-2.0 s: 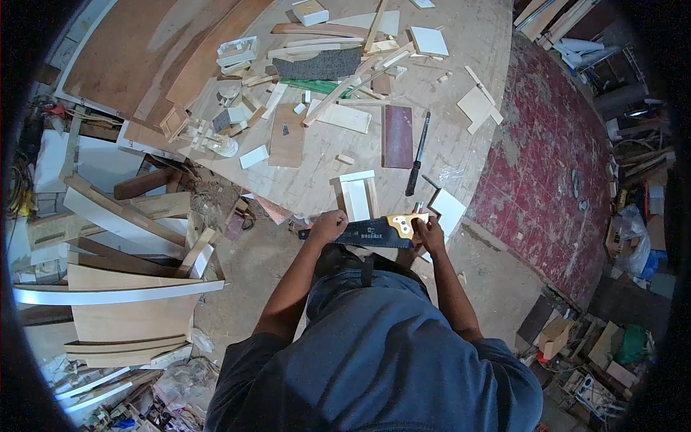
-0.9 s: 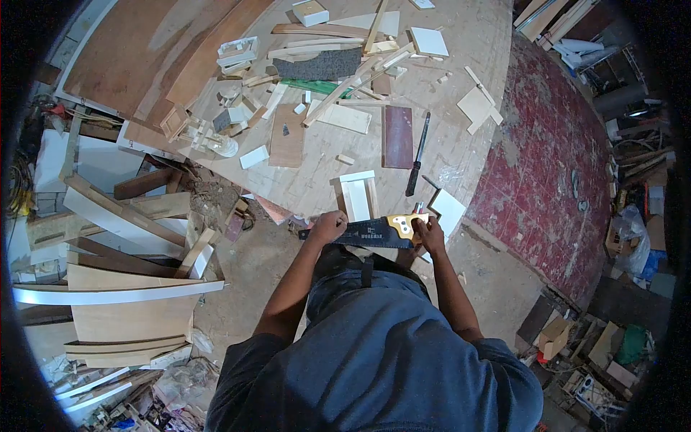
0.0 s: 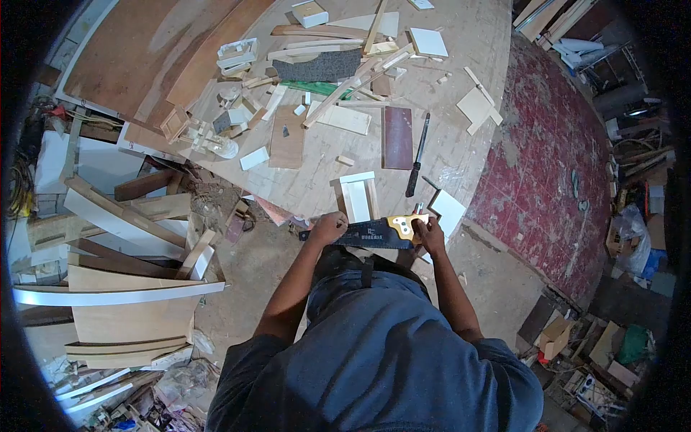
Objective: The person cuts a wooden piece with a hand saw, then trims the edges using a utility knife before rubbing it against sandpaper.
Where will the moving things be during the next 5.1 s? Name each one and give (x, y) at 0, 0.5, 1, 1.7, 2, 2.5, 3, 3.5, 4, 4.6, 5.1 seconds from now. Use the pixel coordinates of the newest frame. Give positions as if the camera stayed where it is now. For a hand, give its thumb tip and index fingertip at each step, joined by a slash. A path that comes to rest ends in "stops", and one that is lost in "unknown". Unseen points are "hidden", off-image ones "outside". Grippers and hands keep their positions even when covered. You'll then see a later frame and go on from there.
hand saw with yellow handle: (378, 232) (378, 232) (377, 233) (377, 233) (402, 222) (529, 279) (543, 294) (549, 299) stops
left hand: (346, 226)/(345, 222) (346, 226)/(344, 222) (347, 224)/(344, 223) (348, 224)/(343, 223) (357, 212)/(352, 210) (493, 282)/(492, 275) (528, 303)/(524, 295) (538, 310)/(535, 303) (540, 317)/(536, 306) stops
right hand: (418, 221)/(424, 224) (420, 221)/(423, 223) (419, 221)/(424, 222) (421, 221)/(426, 220) (473, 210)/(476, 207) (598, 267)/(596, 251) (599, 278)/(599, 265) stops

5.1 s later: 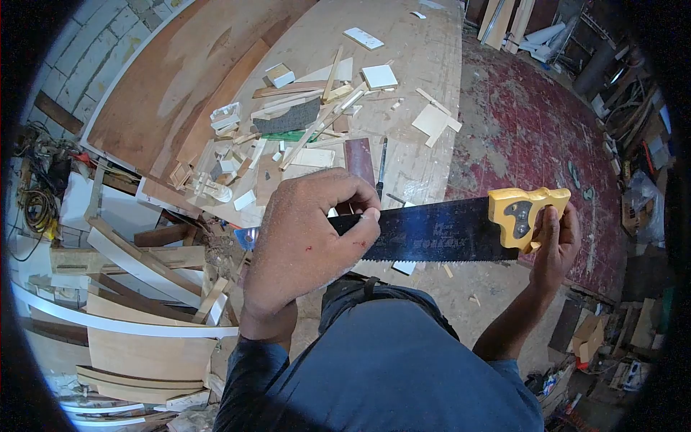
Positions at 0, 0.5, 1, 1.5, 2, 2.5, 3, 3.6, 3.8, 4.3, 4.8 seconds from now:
hand saw with yellow handle: (444, 230) (387, 247) (406, 280) (424, 313) (431, 309) (446, 313) (457, 302) (450, 301) (447, 302) (463, 319) (458, 320)
red utility knife: (375, 255) (375, 255) (375, 255) (387, 238) (379, 197) (380, 190) stops
left hand: (371, 216)/(367, 209) (342, 238)/(337, 237) (361, 232)/(361, 212) (382, 251)/(390, 250) (379, 203)/(384, 194) (396, 257)/(400, 245) (395, 267)/(399, 249) (390, 269)/(391, 255) (393, 269)/(392, 258) (414, 263)/(417, 243) (404, 271)/(419, 251)
right hand: (554, 208)/(551, 195) (441, 234)/(444, 230) (438, 306)/(436, 308) (434, 350)/(431, 352) (443, 346)/(441, 348) (456, 350)/(453, 353) (477, 332)/(476, 334) (476, 325)/(476, 326) (473, 326)/(472, 329) (479, 346)/(478, 347) (474, 349)/(472, 349)

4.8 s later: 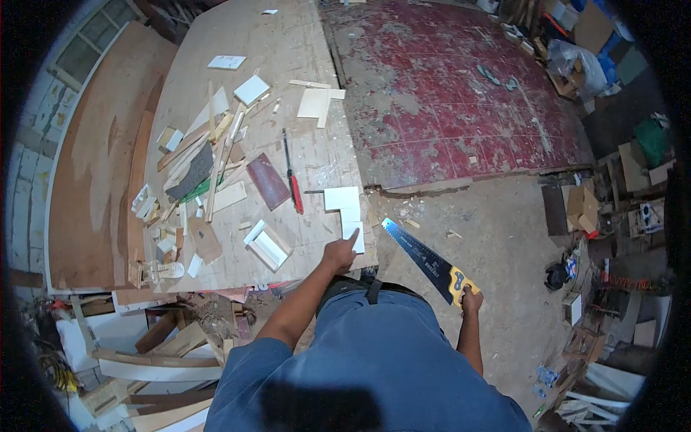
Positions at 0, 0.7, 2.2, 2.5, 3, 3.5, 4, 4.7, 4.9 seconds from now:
hand saw with yellow handle: (435, 268) (424, 254) (367, 253) (350, 260) (346, 261) (346, 259) (344, 251) (344, 244) (344, 243)
left hand: (353, 253)/(357, 228) (353, 259)/(348, 257) (350, 241)/(349, 242) (338, 245)/(336, 249) (336, 242)/(337, 244) (337, 243)/(333, 221) (343, 244)/(344, 212) (342, 241)/(343, 208) (343, 240)/(344, 207)
right hand: (466, 285)/(465, 287) (458, 269)/(459, 270) (392, 282)/(391, 282) (368, 301)/(367, 301) (356, 301)/(357, 301) (352, 302)/(354, 303) (349, 293)/(352, 293) (350, 286)/(351, 287) (350, 285)/(353, 286)

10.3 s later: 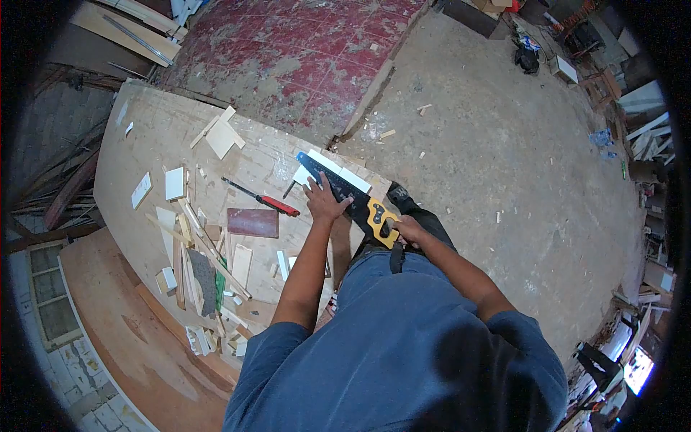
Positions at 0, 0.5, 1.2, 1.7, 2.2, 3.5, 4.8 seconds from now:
hand saw with yellow handle: (352, 200) (351, 199) (351, 198) (350, 198) (350, 199) (441, 147) (385, 128)
white L-shaped wooden piece: (333, 166) (333, 166) (333, 166) (333, 166) (333, 166) (333, 173) (348, 178)
right hand: (390, 224)/(394, 226) (391, 223)/(392, 225) (392, 221)/(392, 225) (392, 222)/(392, 226) (390, 225)/(391, 226) (452, 144)/(451, 145) (403, 128)/(399, 128)

